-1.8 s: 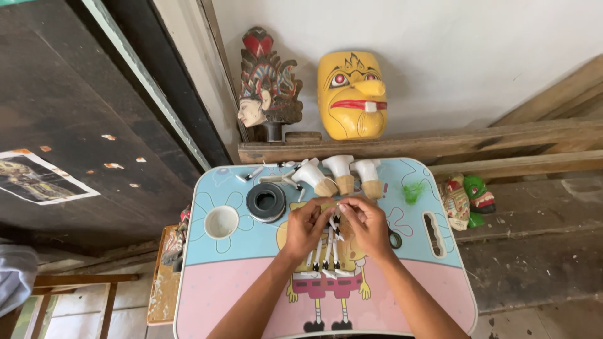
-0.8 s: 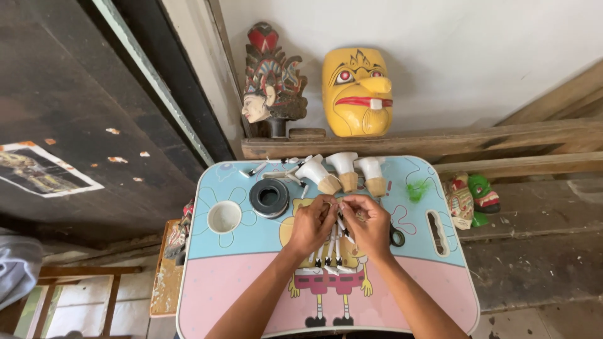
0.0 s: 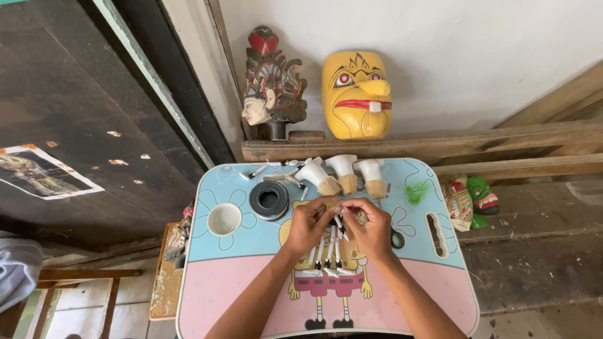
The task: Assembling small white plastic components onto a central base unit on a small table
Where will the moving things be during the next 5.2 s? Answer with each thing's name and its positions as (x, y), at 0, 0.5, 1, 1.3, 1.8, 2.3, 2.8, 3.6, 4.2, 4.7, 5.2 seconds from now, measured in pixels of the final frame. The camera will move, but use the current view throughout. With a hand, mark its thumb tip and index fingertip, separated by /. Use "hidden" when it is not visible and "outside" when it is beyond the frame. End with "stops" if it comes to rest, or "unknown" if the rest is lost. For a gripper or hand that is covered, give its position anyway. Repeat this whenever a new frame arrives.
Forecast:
left hand: (338, 209)/(340, 201) (339, 210)/(340, 204) (323, 199)/(328, 199) (324, 199)/(328, 200) (325, 201)/(329, 201) (324, 199)/(327, 200) (335, 209)/(338, 209) stops

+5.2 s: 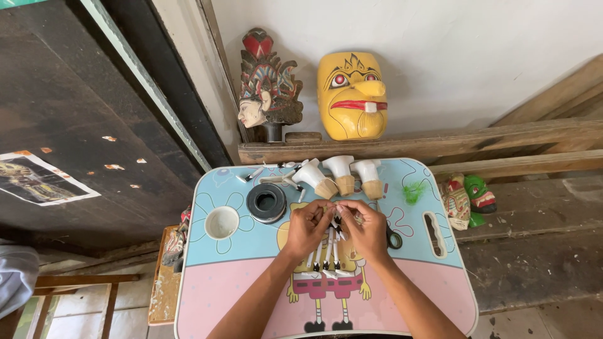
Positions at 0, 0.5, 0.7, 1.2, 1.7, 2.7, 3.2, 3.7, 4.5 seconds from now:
left hand: (333, 210)/(334, 208) (331, 212)/(333, 209) (331, 210)/(334, 209) (332, 209)/(334, 208) (332, 210)/(333, 205) (336, 206)/(337, 204) (330, 204)/(332, 199) (327, 204)/(330, 200) (324, 202)/(327, 197)

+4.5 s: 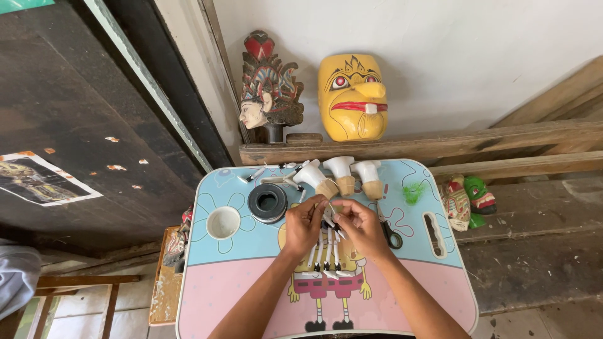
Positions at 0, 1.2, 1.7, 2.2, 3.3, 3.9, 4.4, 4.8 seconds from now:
white puppet arm piece with black band: (333, 218) (332, 215) (341, 203) (350, 196) (354, 218) (343, 234) stops
left hand: (325, 202)/(328, 198) (326, 203)/(328, 194) (325, 202)/(329, 197) (333, 205)/(336, 204) (314, 198)/(318, 203) (335, 209)/(335, 212) (332, 204)/(333, 206) (336, 207)/(335, 208)
right hand: (337, 218)/(332, 204) (332, 220)/(337, 186) (343, 211)/(353, 181) (352, 204)/(359, 183) (347, 212)/(339, 205) (340, 216)/(334, 200) (350, 204)/(346, 204) (341, 210)/(335, 202)

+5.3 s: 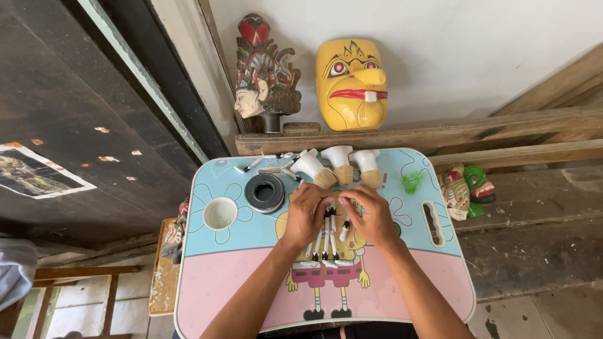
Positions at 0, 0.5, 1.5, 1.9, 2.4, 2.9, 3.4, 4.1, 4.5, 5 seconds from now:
white puppet arm piece with black band: (309, 249) (309, 249) (309, 249) (309, 249) (309, 249) (309, 249) (309, 249) (305, 235) (311, 226) (326, 199)
thin green thread: (336, 195) (335, 195) (344, 189) (352, 194) (352, 195) (354, 194) hidden hidden hidden hidden
left hand: (333, 196)/(332, 198) (332, 195)/(331, 199) (292, 185)/(302, 177) (269, 203)/(279, 178) (268, 208)/(290, 182) (271, 204)/(300, 188) (276, 199)/(305, 189) (278, 197)/(307, 191) (278, 194)/(307, 190) (333, 200)/(336, 190)
right hand: (343, 198)/(337, 195) (343, 199)/(336, 193) (353, 189)/(351, 189) (353, 189)/(352, 189) (352, 189)/(351, 190) (358, 187)/(356, 188) (318, 229)/(314, 229) (315, 238)/(311, 238) (319, 231)/(317, 229) (336, 204)/(332, 205)

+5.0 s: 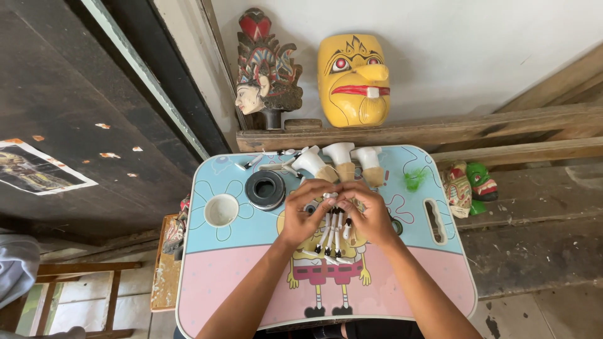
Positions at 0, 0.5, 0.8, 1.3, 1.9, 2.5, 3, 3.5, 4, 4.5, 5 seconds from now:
right hand: (337, 201)/(333, 202) (351, 193)/(348, 192) (347, 191)/(345, 192) stops

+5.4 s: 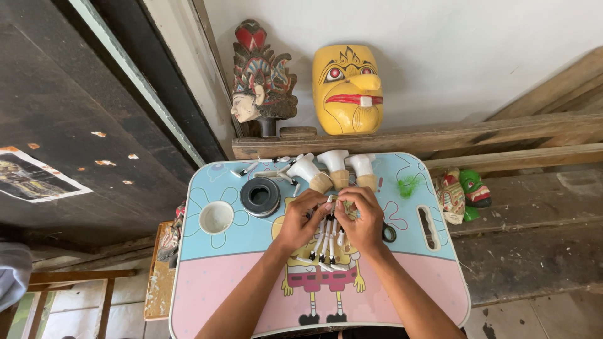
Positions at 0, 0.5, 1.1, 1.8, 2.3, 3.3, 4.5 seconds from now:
white puppet arm piece with black band: (329, 200) (328, 200) (329, 200) (331, 200) (330, 201) (330, 205) (322, 214)
right hand: (339, 199)/(338, 201) (339, 201)/(337, 203) (338, 203)/(336, 205) (341, 201)/(339, 203) (341, 201)/(339, 203) (336, 203)/(330, 196) (356, 187)/(351, 190)

